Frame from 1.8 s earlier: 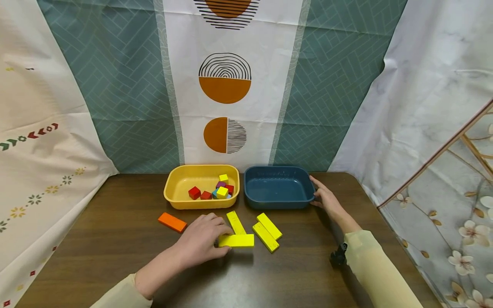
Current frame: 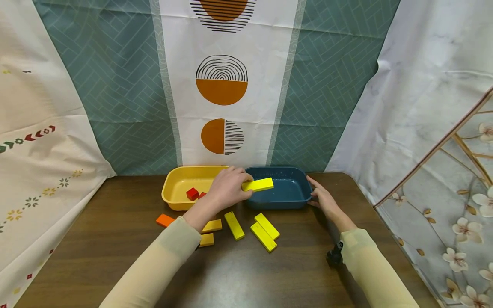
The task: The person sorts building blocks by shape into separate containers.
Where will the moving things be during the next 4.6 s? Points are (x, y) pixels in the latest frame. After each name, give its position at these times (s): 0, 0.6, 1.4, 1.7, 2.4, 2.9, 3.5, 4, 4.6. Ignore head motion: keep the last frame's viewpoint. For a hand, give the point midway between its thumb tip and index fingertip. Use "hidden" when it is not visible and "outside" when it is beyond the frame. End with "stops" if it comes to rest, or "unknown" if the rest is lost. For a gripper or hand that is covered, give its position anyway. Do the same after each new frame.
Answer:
yellow rectangular block: (258, 185) (263, 182) (268, 185) (267, 199) stops
left hand: (250, 187) (255, 185) (260, 187) (261, 187) (260, 184) (248, 182) (209, 192) (200, 210) (191, 236)

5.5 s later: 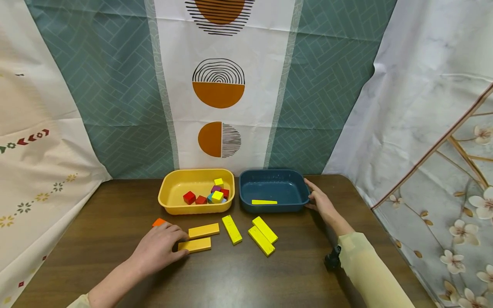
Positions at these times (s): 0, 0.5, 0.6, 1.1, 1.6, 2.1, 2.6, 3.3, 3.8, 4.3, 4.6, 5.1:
amber rectangular block: (195, 246) (195, 246) (195, 246) (197, 246) (197, 246) (196, 247) (202, 232) (222, 214) (235, 200) (244, 192) (248, 188) (255, 186)
left hand: (186, 248) (185, 249) (184, 249) (184, 251) (184, 252) (185, 252) (192, 238) (211, 221) (224, 205) (233, 196) (237, 193) (245, 191)

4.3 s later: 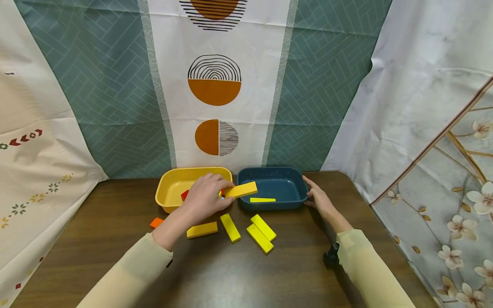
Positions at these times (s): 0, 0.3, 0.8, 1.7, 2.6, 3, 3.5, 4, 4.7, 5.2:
amber rectangular block: (240, 191) (245, 187) (252, 185) (257, 183) (259, 179) (261, 181) (257, 184) stops
left hand: (231, 194) (235, 191) (242, 189) (248, 187) (251, 183) (253, 182) (251, 179) (245, 178) (230, 178) (212, 182)

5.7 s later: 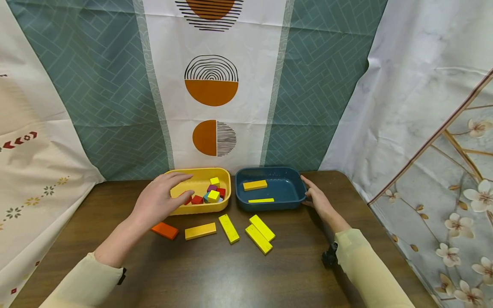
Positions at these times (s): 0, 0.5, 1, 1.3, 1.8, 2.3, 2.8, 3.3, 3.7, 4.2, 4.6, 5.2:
orange rectangular block: (163, 229) (163, 229) (163, 229) (163, 229) (163, 229) (163, 231) (163, 234) (163, 236) (170, 234) (188, 225) (203, 216) (223, 198)
left hand: (190, 186) (176, 188) (166, 196) (163, 207) (164, 228) (167, 235) (168, 238) (168, 240) (175, 238) (192, 227) (206, 215) (225, 196)

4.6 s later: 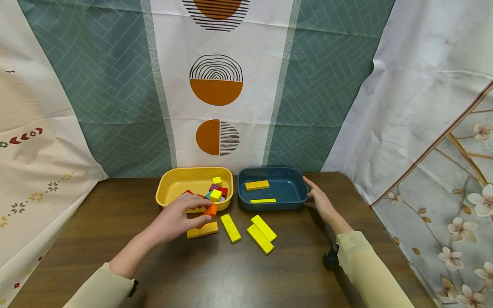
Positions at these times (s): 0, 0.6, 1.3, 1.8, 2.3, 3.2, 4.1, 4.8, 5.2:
orange rectangular block: (208, 215) (228, 198) (241, 187) (250, 177) (255, 173) (265, 190) stops
left hand: (209, 214) (228, 195) (242, 185) (250, 177) (254, 175) (256, 175) (252, 179) (240, 183) (228, 190)

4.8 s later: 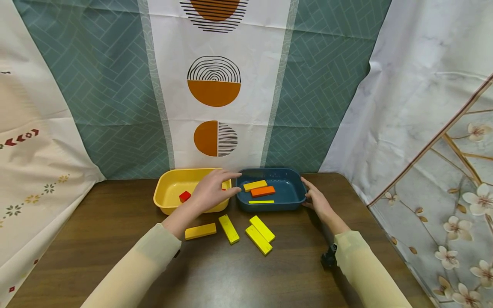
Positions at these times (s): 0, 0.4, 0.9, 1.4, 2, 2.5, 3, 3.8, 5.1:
amber rectangular block: (200, 231) (200, 231) (200, 231) (200, 231) (200, 231) (202, 230) (202, 230) (201, 232) (228, 217)
left hand: (238, 184) (226, 191) (209, 201) (197, 215) (192, 230) (191, 232) (191, 235) (191, 237) (217, 222)

